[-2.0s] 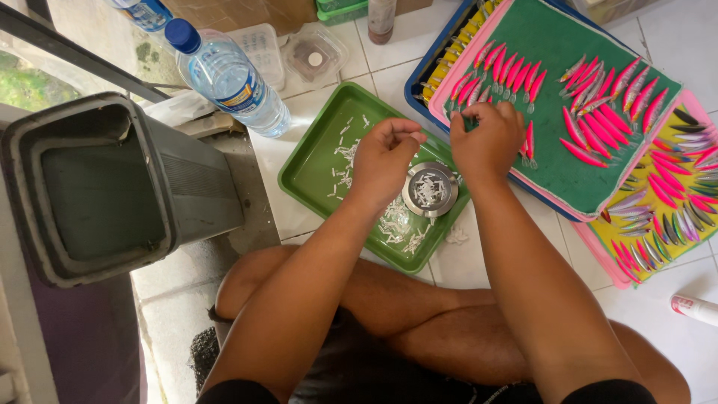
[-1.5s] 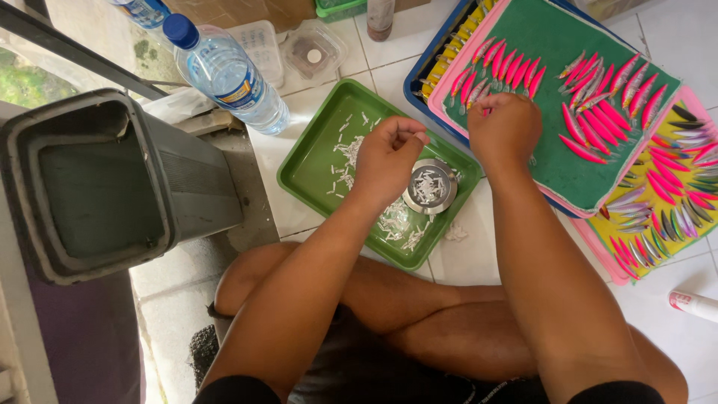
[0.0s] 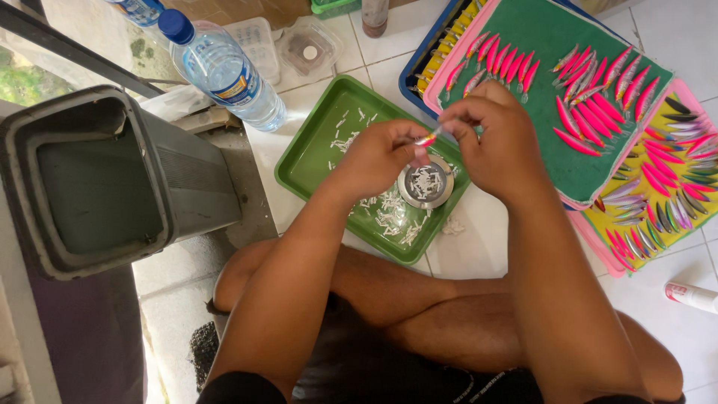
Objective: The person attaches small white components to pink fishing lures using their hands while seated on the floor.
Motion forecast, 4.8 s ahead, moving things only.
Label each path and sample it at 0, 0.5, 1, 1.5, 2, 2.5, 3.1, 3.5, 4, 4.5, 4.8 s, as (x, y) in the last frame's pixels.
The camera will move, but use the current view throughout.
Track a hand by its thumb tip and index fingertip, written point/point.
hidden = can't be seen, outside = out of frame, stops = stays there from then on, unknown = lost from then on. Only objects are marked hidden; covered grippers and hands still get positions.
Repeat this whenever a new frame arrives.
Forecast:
pink fishing lure with clear lip: (427, 138) (372, 85) (381, 89) (384, 92) (397, 116) (425, 168) (420, 164) stops
left hand: (422, 148)/(432, 141) (383, 94)/(380, 89) (393, 101)/(383, 89) (392, 101)/(387, 93) (406, 126)/(409, 120) (454, 187)/(455, 178) (453, 178)/(450, 170) (454, 173)/(449, 166) stops
right hand: (447, 119)/(444, 117) (385, 191)/(378, 185) (386, 181)/(383, 187) (376, 184)/(387, 188) (420, 181)/(420, 169) (458, 183)/(461, 182) (458, 170)/(458, 170) (461, 164)/(460, 170) (464, 162)/(462, 163) (460, 161)/(456, 161) (459, 162)/(456, 166)

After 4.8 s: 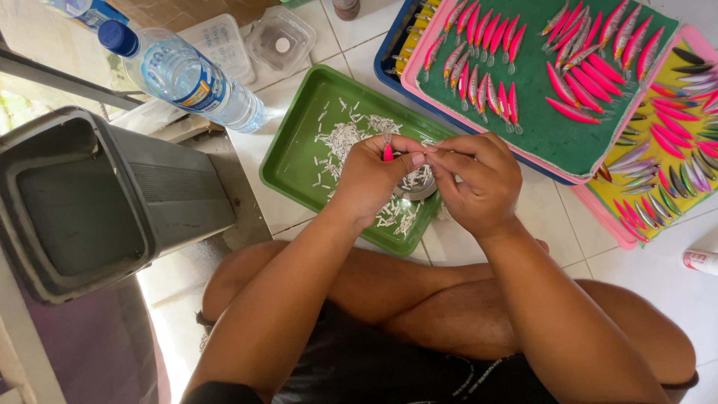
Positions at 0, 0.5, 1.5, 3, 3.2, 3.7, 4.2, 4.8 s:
pink fishing lure with clear lip: (388, 151) (379, 145) (354, 127) stops
left hand: (427, 156)/(424, 149) (415, 145)/(412, 136) (391, 119)/(389, 113) (398, 126)/(392, 118) (397, 125)/(391, 119) (397, 125)/(393, 118) (397, 126)/(393, 117) (395, 126)/(394, 110)
right hand: (429, 150)/(426, 155) (435, 149)/(432, 150) (426, 177)/(419, 179) (428, 174)/(425, 166) (425, 165)/(417, 156) (425, 173)/(421, 164) (424, 176)/(417, 168) (425, 164)/(414, 153)

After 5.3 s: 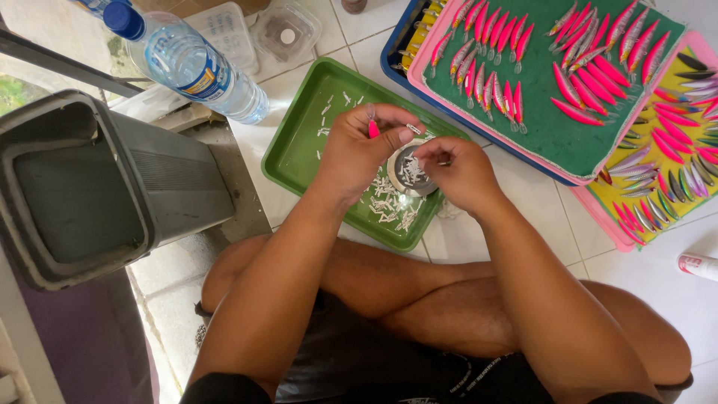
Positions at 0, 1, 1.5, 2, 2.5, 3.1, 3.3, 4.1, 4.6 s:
pink fishing lure with clear lip: (374, 128) (395, 134) (424, 142) (425, 138) (425, 140) (426, 138) (427, 137) stops
small white sticker strip: (414, 129) (446, 132) (465, 134) (433, 145) (431, 143) (430, 142) (432, 141) stops
left hand: (417, 131)/(415, 117) (429, 150)/(435, 117) (428, 153)/(431, 127) (433, 149)/(431, 124) (435, 149)/(434, 126) (435, 147)/(435, 123) (433, 146)/(435, 122) (429, 134)/(434, 115) (428, 133)/(433, 115)
right hand: (423, 164)/(417, 153) (439, 150)/(433, 146) (467, 141)/(476, 133) (442, 146)/(441, 146) (441, 142)/(439, 146) (439, 144)/(437, 145) (441, 142)/(439, 144) stops

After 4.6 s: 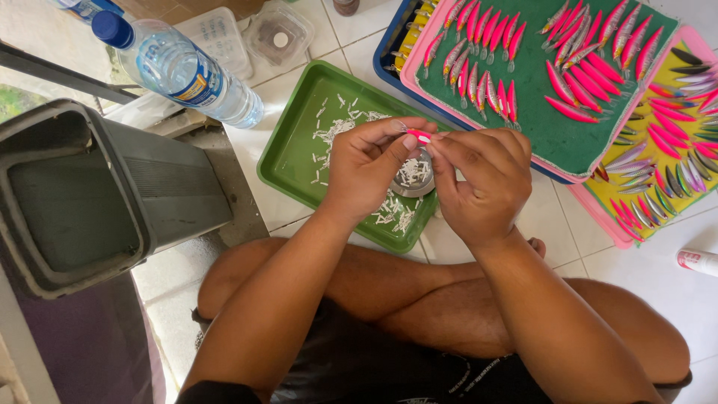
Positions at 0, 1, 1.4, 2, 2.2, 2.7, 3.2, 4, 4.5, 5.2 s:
pink fishing lure with clear lip: (420, 136) (416, 135) (411, 141) (406, 153) (409, 150) (414, 147) (415, 150) (416, 149) (405, 132) (398, 113)
small white sticker strip: (424, 139) (423, 141) (412, 145) (409, 152) (411, 151) (414, 147) (416, 148) hidden hidden hidden
left hand: (418, 135)/(423, 117) (419, 135)/(422, 119) (409, 134)/(417, 124) (400, 130)/(409, 135) (402, 132)/(412, 131) (409, 136)/(423, 127) (416, 144)/(429, 133) (417, 145)/(426, 135) (403, 131)/(399, 123) (411, 129)/(398, 113)
right hand: (434, 140)/(429, 142) (430, 141)/(425, 143) (417, 152)/(417, 150) (406, 162)/(414, 150) (405, 161)/(415, 149) (417, 152)/(422, 144) (417, 154)/(427, 145) (418, 150)/(425, 146) (416, 149)/(421, 135) (412, 144)/(414, 137)

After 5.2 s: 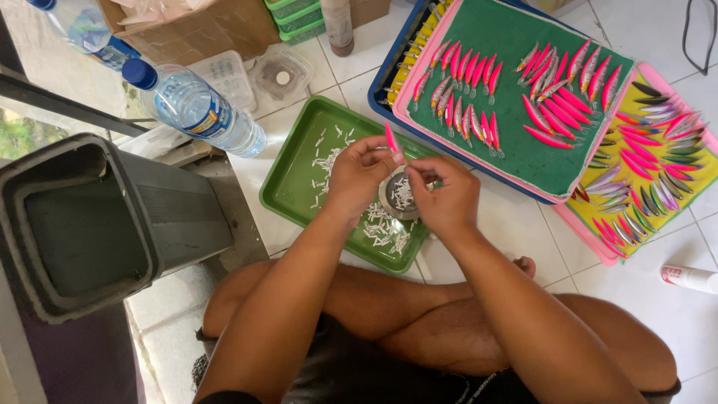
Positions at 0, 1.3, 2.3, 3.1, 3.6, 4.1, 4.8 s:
pink fishing lure with clear lip: (393, 143) (428, 94) stops
pink fishing lure with clear lip: (422, 84) (422, 84) (332, 112) (341, 118) (381, 161) (395, 182) (388, 176)
left hand: (404, 157)/(392, 142) (375, 137)/(379, 121) (334, 115)/(343, 116) (342, 121)/(350, 123) (396, 174)/(401, 174) (418, 196)/(419, 190) (424, 181)/(420, 174)
right hand: (406, 170)/(407, 163) (434, 102)/(437, 102) (369, 232)/(371, 226) (369, 230)/(372, 237) (419, 189)/(417, 186) (422, 187)/(422, 188) (427, 175)/(423, 182)

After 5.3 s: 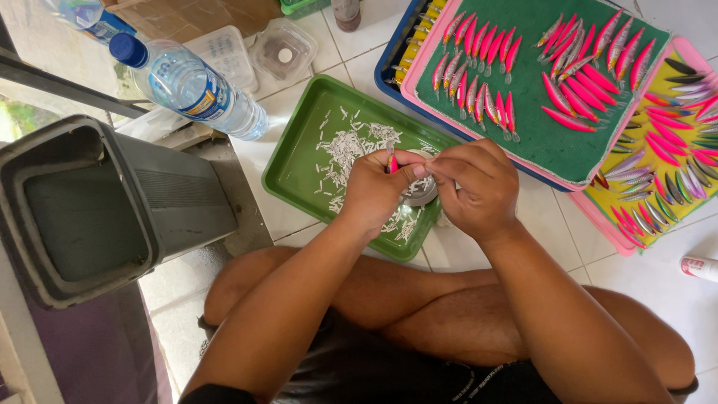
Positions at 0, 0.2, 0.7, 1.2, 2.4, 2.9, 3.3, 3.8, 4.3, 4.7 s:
pink fishing lure with clear lip: (393, 163) (393, 163) (365, 139) (355, 130) (356, 131) (355, 131) (357, 132) (358, 132) (359, 133) (379, 149)
left hand: (429, 165)/(425, 158) (428, 167)/(425, 160) (397, 133)/(396, 125) (387, 125)/(383, 117) (390, 126)/(386, 118) (389, 126)/(386, 119) (390, 127)/(387, 119) (391, 127)/(388, 119) (394, 128)/(390, 120) (419, 162)/(414, 151)
right hand: (433, 159)/(429, 170) (433, 160)/(429, 167) (431, 159)/(433, 158) (417, 192)/(422, 195) (421, 185)/(418, 178) (424, 172)/(417, 166) (431, 174)/(415, 176) (425, 175)/(413, 172) (422, 169)/(415, 162) (426, 161)/(411, 164)

